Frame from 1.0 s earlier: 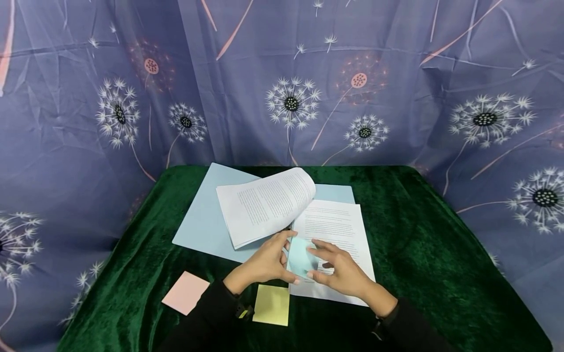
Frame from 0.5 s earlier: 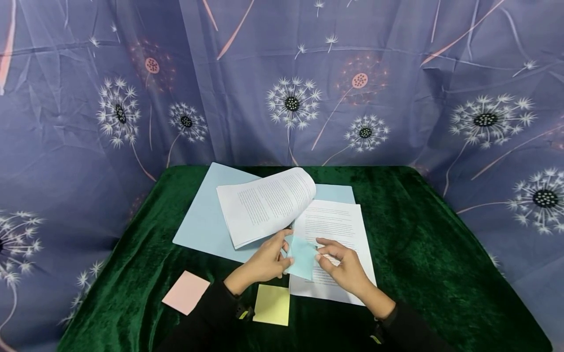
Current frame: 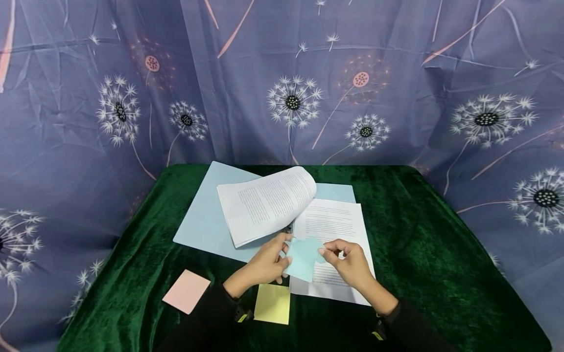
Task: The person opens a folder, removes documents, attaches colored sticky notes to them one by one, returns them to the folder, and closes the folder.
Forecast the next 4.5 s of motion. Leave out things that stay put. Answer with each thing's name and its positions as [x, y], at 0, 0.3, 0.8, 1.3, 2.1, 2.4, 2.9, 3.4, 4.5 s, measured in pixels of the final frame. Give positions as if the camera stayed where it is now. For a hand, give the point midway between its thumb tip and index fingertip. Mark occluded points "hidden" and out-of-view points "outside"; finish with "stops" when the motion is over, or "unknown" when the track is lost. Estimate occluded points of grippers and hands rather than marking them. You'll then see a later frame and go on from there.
blue sticky note pad: [300, 262] [299, 266] [298, 269] [298, 269] [296, 266] [295, 266] [293, 267] [281, 268] [234, 294]
single blue sticky note: [307, 252] [312, 251] [314, 250] [315, 249] [319, 245] [321, 245] [325, 243] [329, 243] [333, 236]
left hand: [296, 248] [297, 254] [297, 255] [296, 257] [292, 254] [290, 255] [287, 256] [276, 258] [227, 288]
right hand: [324, 251] [326, 248] [327, 247] [328, 246] [331, 245] [332, 245] [337, 243] [341, 245] [346, 239]

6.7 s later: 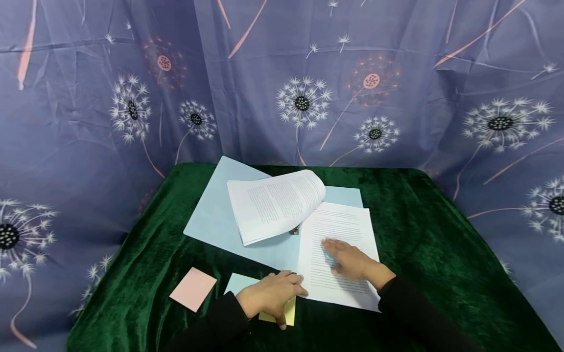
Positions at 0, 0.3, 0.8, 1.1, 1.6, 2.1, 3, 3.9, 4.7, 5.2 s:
left hand: [301, 314] [301, 313] [301, 314] [301, 314] [301, 314] [302, 314] [301, 315] [301, 315] [302, 314] [303, 269]
right hand: [330, 256] [331, 256] [337, 256] [340, 256] [346, 255] [334, 254] [347, 258] [355, 263] [384, 276] [385, 277]

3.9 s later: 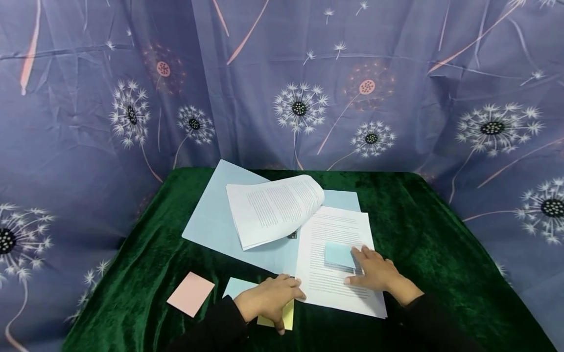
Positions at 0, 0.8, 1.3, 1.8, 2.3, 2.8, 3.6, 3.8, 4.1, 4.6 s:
stack of printed pages: [317, 236] [317, 236] [317, 236] [317, 235] [316, 234] [317, 235] [317, 232] [319, 233] [329, 236] [339, 254]
left hand: [299, 318] [300, 317] [301, 271] [243, 219] [240, 220] [244, 221] [255, 212] [265, 213] [285, 225] [317, 260]
right hand: [353, 266] [382, 279] stops

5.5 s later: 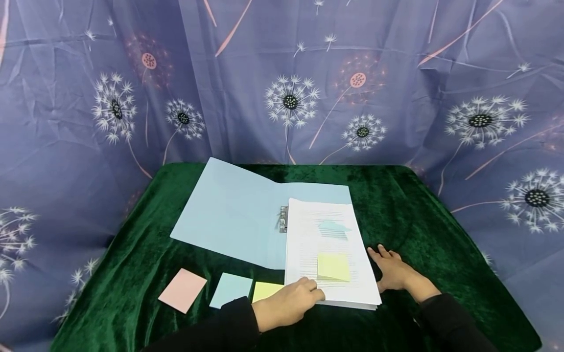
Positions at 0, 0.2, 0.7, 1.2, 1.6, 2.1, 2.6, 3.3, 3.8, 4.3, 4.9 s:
left hand: [321, 301] [318, 303] [317, 306] [315, 309] [315, 309] [315, 310] [315, 302] [290, 238] [290, 237] [284, 225] [284, 220]
right hand: [373, 271] [373, 271] [374, 268] [372, 251] [366, 254] [366, 251] [365, 256] [366, 256] [366, 256] [360, 253] [357, 262]

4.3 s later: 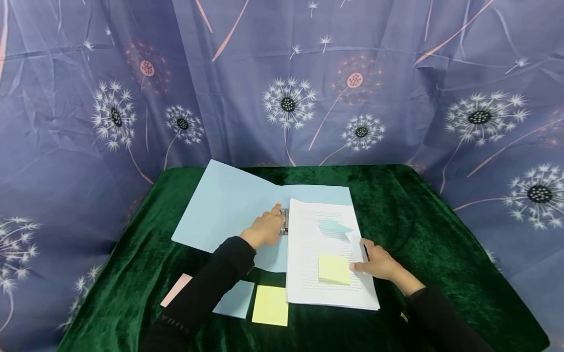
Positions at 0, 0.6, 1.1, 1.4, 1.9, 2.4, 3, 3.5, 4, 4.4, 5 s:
stack of printed pages: [330, 251] [330, 247] [326, 239] [324, 233] [323, 229] stops
right hand: [361, 254] [359, 263] [355, 254] [353, 248] [351, 243] [351, 240] [354, 239] [370, 255] stops

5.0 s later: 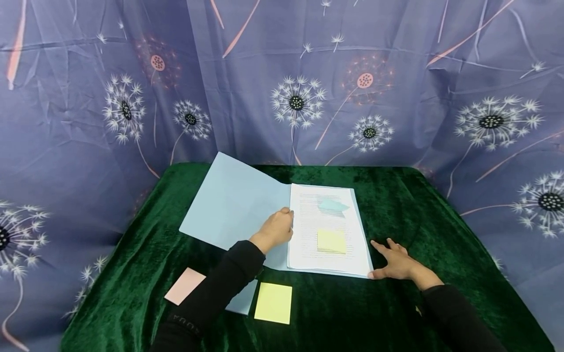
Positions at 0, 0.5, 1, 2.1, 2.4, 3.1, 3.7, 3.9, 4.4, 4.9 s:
left hand: [295, 220] [297, 232] [301, 247] [304, 250] [303, 248] [303, 250] [263, 213] [235, 204] [187, 211] [188, 220]

